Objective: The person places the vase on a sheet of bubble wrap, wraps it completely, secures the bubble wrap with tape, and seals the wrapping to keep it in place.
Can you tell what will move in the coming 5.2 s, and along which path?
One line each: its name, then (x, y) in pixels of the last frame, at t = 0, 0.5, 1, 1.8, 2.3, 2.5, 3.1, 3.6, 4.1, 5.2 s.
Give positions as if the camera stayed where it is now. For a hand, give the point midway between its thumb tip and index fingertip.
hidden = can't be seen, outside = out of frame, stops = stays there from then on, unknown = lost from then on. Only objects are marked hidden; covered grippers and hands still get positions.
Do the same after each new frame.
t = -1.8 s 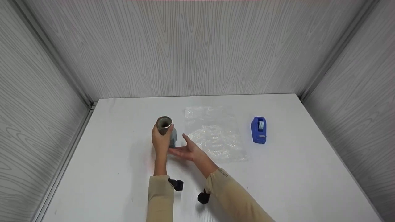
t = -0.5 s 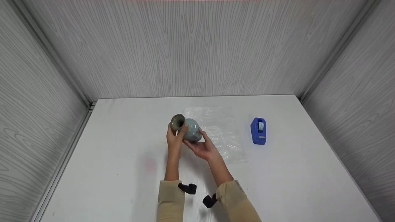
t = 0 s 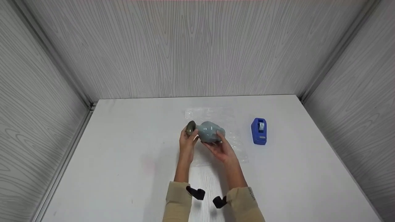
blue-green ceramic vase: (207, 131) (216, 135) (217, 138) (215, 138) (215, 139) (215, 139) (216, 138) (215, 139) (216, 142) (215, 144)
left hand: (191, 124) (196, 131) (197, 134) (195, 137) (194, 137) (194, 137) (195, 136) (195, 134) (194, 136) (194, 139)
right hand: (212, 131) (223, 135) (223, 137) (219, 137) (221, 138) (223, 139) (229, 134) (231, 135) (231, 138) (231, 139)

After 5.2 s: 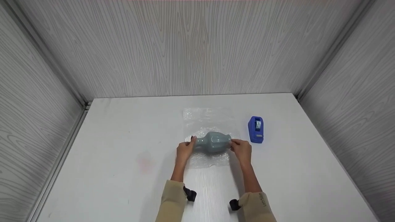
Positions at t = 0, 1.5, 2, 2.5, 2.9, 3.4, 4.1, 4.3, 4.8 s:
left hand: (191, 137) (207, 161) (206, 156) unknown
right hand: (228, 138) (227, 140) (228, 138) (230, 136) (223, 150) (223, 149) (224, 146) (224, 145) (220, 140)

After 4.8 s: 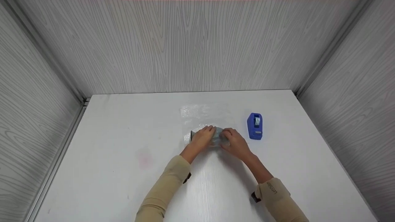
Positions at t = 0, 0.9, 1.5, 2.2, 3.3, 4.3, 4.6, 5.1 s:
left hand: (212, 132) (212, 133) (211, 134) (213, 131) (210, 138) (207, 130) (208, 129) (204, 125)
right hand: (219, 137) (214, 135) (213, 136) (212, 132) (212, 128) (213, 128) (213, 130) (210, 128)

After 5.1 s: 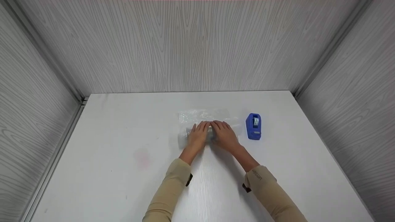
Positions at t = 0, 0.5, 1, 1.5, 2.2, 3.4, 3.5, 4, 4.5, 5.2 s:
right hand: (209, 128) (210, 126) (209, 127) (210, 127) (212, 132) (233, 130) (233, 129) (213, 127) (207, 128) (205, 129)

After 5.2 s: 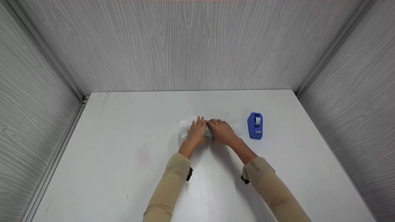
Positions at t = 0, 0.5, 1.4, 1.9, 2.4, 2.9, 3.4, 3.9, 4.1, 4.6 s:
right hand: (206, 128) (207, 127) (208, 136) (208, 135) (236, 130) (234, 132) (235, 132) (236, 132) (235, 133) (221, 128)

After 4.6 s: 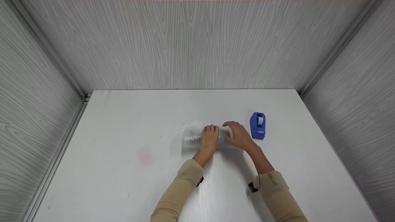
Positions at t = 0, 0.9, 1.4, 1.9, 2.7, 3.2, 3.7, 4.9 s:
left hand: (212, 127) (207, 131) (204, 133) (204, 134) (207, 134) (209, 133) (212, 130) (210, 123)
right hand: (223, 127) (214, 132) (212, 132) (212, 133) (212, 135) (213, 134) (214, 133) (214, 126)

